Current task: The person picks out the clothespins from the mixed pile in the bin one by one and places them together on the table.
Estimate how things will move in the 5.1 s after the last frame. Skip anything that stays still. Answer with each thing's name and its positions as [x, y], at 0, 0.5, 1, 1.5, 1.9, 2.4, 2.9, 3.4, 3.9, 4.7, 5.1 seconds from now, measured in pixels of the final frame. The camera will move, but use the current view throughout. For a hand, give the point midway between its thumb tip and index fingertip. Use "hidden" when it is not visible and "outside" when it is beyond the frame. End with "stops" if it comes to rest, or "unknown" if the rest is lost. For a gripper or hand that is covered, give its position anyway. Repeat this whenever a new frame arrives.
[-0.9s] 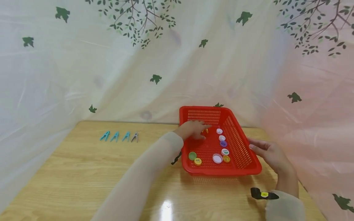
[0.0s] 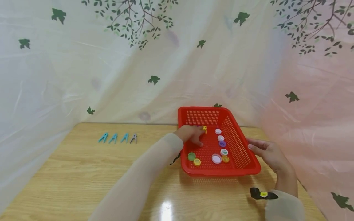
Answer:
left hand: [204, 138] [208, 140] [203, 138] [205, 138] [204, 139] [206, 141] [203, 146] stops

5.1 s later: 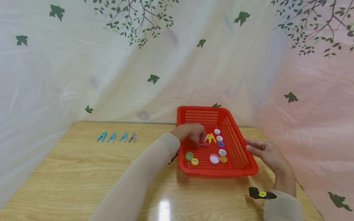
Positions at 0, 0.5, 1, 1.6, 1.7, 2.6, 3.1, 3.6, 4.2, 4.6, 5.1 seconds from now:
red clothespin: [204, 145] [207, 141] [202, 132] [190, 126] [188, 127] [153, 134] [139, 137] [126, 139] [109, 141] [100, 142] [93, 145]
left hand: [202, 144] [205, 141] [200, 133] [187, 127] [184, 128] [150, 136] [136, 139] [123, 143] [107, 145] [99, 146] [93, 149]

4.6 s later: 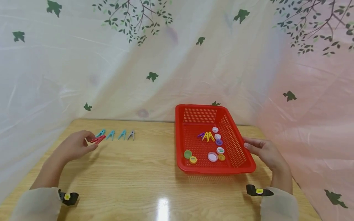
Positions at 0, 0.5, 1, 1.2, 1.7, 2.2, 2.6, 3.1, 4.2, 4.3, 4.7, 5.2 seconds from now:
red clothespin: [98, 140] [92, 142] [91, 146] [92, 146] [92, 146] [92, 147] [92, 146] [94, 145] [92, 143] stops
left hand: [98, 144] [92, 147] [91, 150] [92, 151] [94, 150] [94, 150] [94, 151] [92, 147] [129, 117] [135, 116] [156, 117] [177, 123]

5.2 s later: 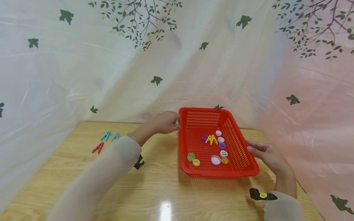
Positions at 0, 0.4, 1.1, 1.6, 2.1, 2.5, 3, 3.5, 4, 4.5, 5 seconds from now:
left hand: [180, 126] [190, 127] [200, 133] [205, 136] [207, 141] [204, 142] [203, 143] [203, 141] [203, 144] stops

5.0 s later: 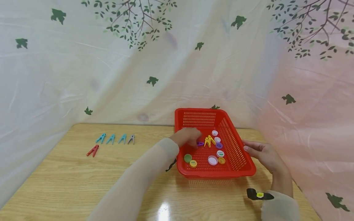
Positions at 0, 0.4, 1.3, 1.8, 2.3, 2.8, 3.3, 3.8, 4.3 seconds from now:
purple clothespin: [200, 144] [200, 144] [202, 141] [204, 138] [205, 135] [198, 132] [183, 132] [168, 133] [143, 136]
left hand: [199, 146] [198, 146] [202, 143] [205, 141] [205, 138] [197, 135] [181, 134] [167, 135] [143, 138]

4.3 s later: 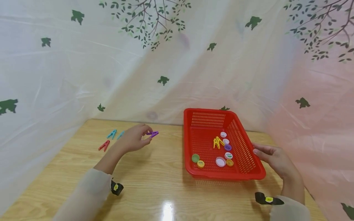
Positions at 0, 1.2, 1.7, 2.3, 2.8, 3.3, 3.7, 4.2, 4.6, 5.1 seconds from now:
purple clothespin: [153, 134] [118, 136] [117, 138] [117, 142] [117, 145] [117, 145] [117, 145] [117, 145] [119, 143] hidden
left hand: [153, 136] [118, 138] [118, 140] [118, 144] [120, 147] [119, 147] [119, 148] [118, 147] [119, 143] [128, 138]

